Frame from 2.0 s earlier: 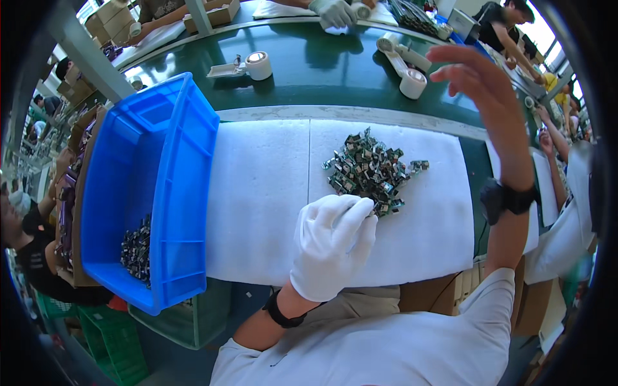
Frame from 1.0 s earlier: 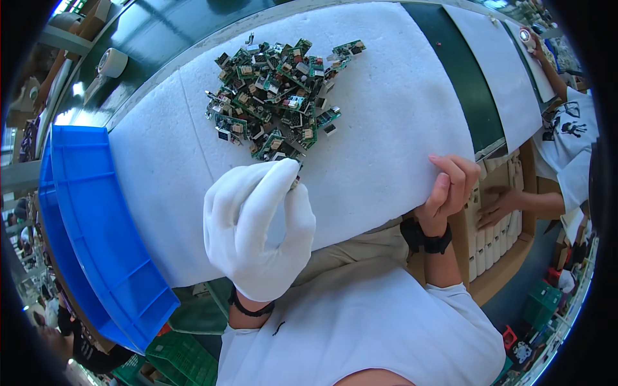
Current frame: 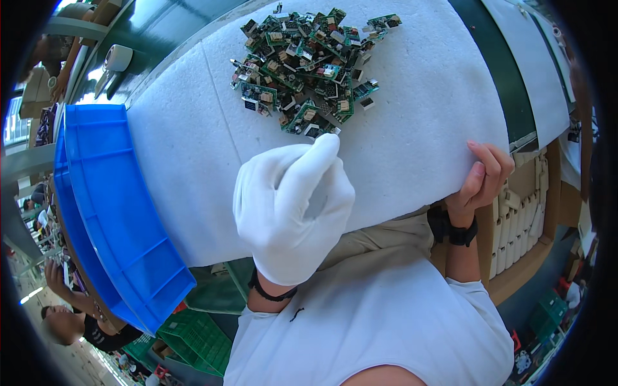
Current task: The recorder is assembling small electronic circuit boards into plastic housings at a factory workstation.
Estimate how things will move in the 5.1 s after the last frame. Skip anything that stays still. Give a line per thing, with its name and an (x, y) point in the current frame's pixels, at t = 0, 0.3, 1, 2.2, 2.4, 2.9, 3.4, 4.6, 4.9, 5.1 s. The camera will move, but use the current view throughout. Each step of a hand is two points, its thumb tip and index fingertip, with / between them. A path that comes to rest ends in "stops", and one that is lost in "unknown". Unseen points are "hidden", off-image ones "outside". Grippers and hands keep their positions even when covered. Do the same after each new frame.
cream handheld fan housing: hidden hidden hidden outside outside outside outside (466, 131) (463, 120) (464, 127)
small green circuit board: (330, 146) (328, 149) (323, 155) hidden hidden hidden hidden (418, 216) (415, 217) (382, 163)
left hand: (313, 160)/(321, 139) (308, 163)/(314, 140) (308, 167)/(313, 139) (315, 169)/(326, 135) (317, 167)/(333, 132) (321, 147)/(327, 114) (318, 155)/(321, 123) (404, 219)/(432, 202) (402, 222)/(430, 200) (373, 180)/(378, 146)
right hand: (476, 168)/(472, 141) (476, 169)/(471, 142) (476, 170)/(472, 142) (487, 145)/(480, 135) (489, 39)/(486, 42) outside outside (429, 164)/(420, 145) (423, 151)/(418, 129) (426, 158)/(418, 138)

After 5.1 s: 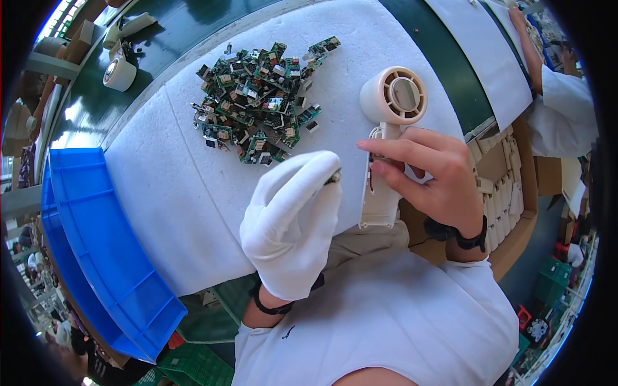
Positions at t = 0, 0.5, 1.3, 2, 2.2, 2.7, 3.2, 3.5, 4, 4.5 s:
cream handheld fan housing: (388, 133) (388, 149) (391, 158) (386, 170) (385, 169) (386, 177) (383, 169) (383, 168) (387, 164) (384, 168)
small green circuit board: (334, 177) (349, 172) (369, 183) (351, 172) (349, 173) (348, 175) (357, 178) (361, 178) (373, 188) (372, 192)
left hand: (330, 193)/(327, 163) (339, 187)/(336, 154) (348, 193)/(354, 169) (340, 185)/(338, 153) (343, 185)/(338, 152) (345, 188)/(341, 153) (346, 188)/(344, 160) (346, 188)/(346, 161) (354, 205)/(358, 175) (343, 195)/(351, 164)
right hand: (379, 165)/(366, 148) (371, 177)/(365, 166) (370, 186)/(365, 175) (388, 191)/(381, 176) (384, 208)/(370, 201) (380, 176)/(377, 163) (374, 173)/(373, 160) (373, 173)/(371, 163) (369, 187)/(369, 176) (382, 174)/(384, 147)

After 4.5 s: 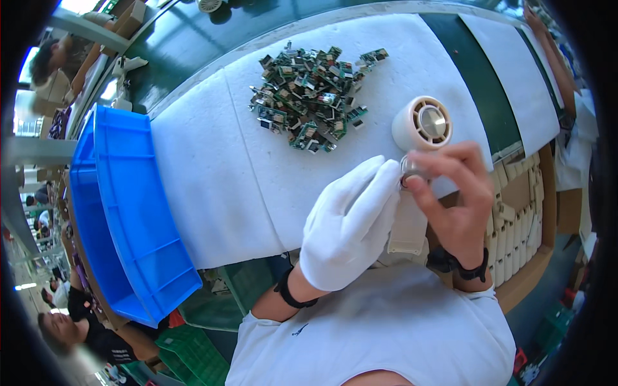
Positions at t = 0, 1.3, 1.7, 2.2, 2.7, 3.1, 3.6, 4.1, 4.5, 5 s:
cream handheld fan housing: (415, 159) outside stops
cream handheld fan housing: hidden outside outside outside (444, 164) (430, 163) (430, 161) (431, 156) (431, 157) (424, 175)
small green circuit board: (403, 180) outside outside outside hidden hidden hidden hidden hidden hidden
small green circuit board: hidden (319, 155) (312, 155) (332, 163) (344, 177) (353, 186) (380, 207) (407, 229) (405, 223) (383, 178)
left hand: (374, 192)/(385, 161) (318, 175)/(316, 166) (316, 175)/(306, 162) (326, 176)/(319, 164) (338, 190)/(356, 172) (332, 193)/(351, 173) (339, 209)/(356, 191) (397, 235)/(417, 220) (396, 234)/(416, 214) (377, 193)/(379, 161)
right hand: (412, 177)/(416, 150) outside outside outside/(428, 1) (430, 225)/(430, 219) (420, 191)/(419, 173) (419, 189)/(408, 175) (415, 180)/(417, 165) (416, 175)/(412, 164) (417, 193)/(408, 183)

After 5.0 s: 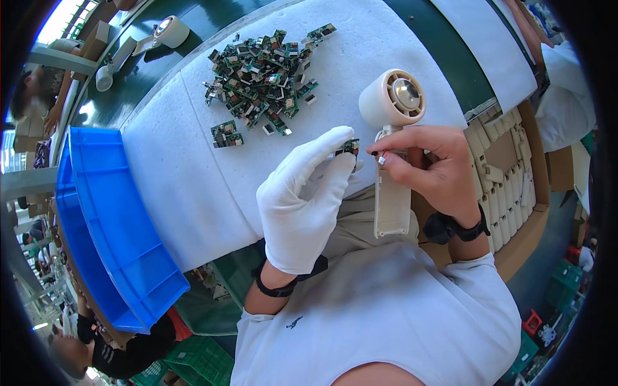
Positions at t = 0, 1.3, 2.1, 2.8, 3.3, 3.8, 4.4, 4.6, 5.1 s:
cream handheld fan housing: (393, 140) (382, 142) (387, 148) (397, 151) (397, 152) (393, 154) (387, 148) stops
small green circuit board: (349, 148) (332, 150) (369, 164) (390, 182) (391, 187) (377, 200) (368, 171) (371, 170) (371, 175)
left hand: (346, 164)/(341, 131) (328, 167)/(318, 135) (351, 182)/(350, 148) (360, 188)/(373, 158) (367, 190)/(374, 158) (361, 193)/(370, 168) (356, 176)/(360, 145) (356, 178)/(359, 146) (357, 189)/(364, 157)
right hand: (389, 160)/(377, 150) (373, 161)/(363, 152) (376, 176)/(377, 163) (386, 191)/(389, 167) (381, 202)/(393, 162) (374, 195)/(373, 158) (390, 166)/(394, 155) (391, 164)/(393, 158) (390, 162)/(389, 155)

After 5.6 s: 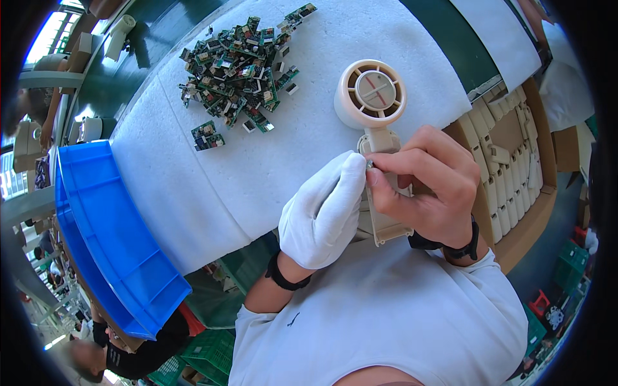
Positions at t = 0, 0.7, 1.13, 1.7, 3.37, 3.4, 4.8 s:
cream handheld fan housing: (379, 141) (360, 148) (371, 74) outside stops
cream handheld fan housing: hidden hidden outside outside outside outside (360, 93)
small green circuit board: (369, 164) (387, 151) (408, 86) outside outside outside hidden
small green circuit board: (204, 130) (204, 130) (212, 135) hidden (267, 176) (267, 177) (322, 140)
left hand: (348, 191)/(362, 154) (251, 160)/(224, 127) (219, 158)/(202, 136) (222, 168)/(202, 142) (305, 193)/(276, 178) (303, 194)/(275, 179) (309, 153)/(304, 112)
right hand: (375, 169)/(373, 157) (381, 142)/(373, 85) (400, 54)/(360, 6) outside outside outside (366, 121)/(347, 103)

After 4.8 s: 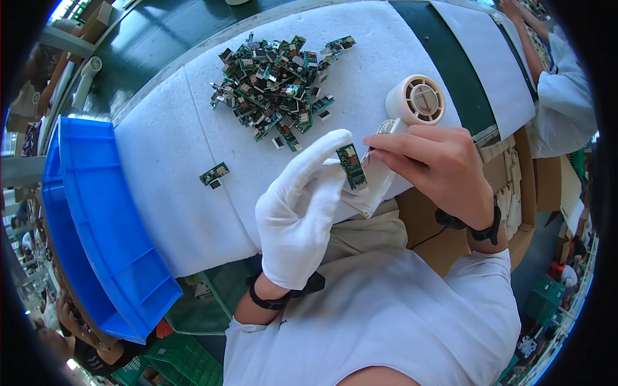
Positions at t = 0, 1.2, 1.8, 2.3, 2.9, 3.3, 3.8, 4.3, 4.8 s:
cream handheld fan housing: (398, 135) (393, 154) (395, 157) (397, 164) (393, 159) (391, 162) (391, 163) (392, 168) (385, 163)
small green circuit board: (351, 167) (354, 161) (364, 170) (372, 185) (363, 170) (362, 168) (368, 171) (376, 181) hidden
left hand: (333, 176)/(333, 138) (347, 176)/(341, 139) (355, 185)/(358, 155) (355, 198)/(366, 174) (350, 184)/(354, 158) (351, 183)/(354, 156) (354, 185)/(357, 159) (359, 194)/(370, 173) (351, 198)/(365, 169)
right hand: (383, 155)/(372, 137) (379, 165)/(376, 161) (382, 175)/(383, 167) (381, 191)/(384, 176) (385, 202)/(377, 196) (386, 206)/(376, 203) (388, 177)/(388, 165) (381, 188)/(380, 178) (385, 194)/(386, 178)

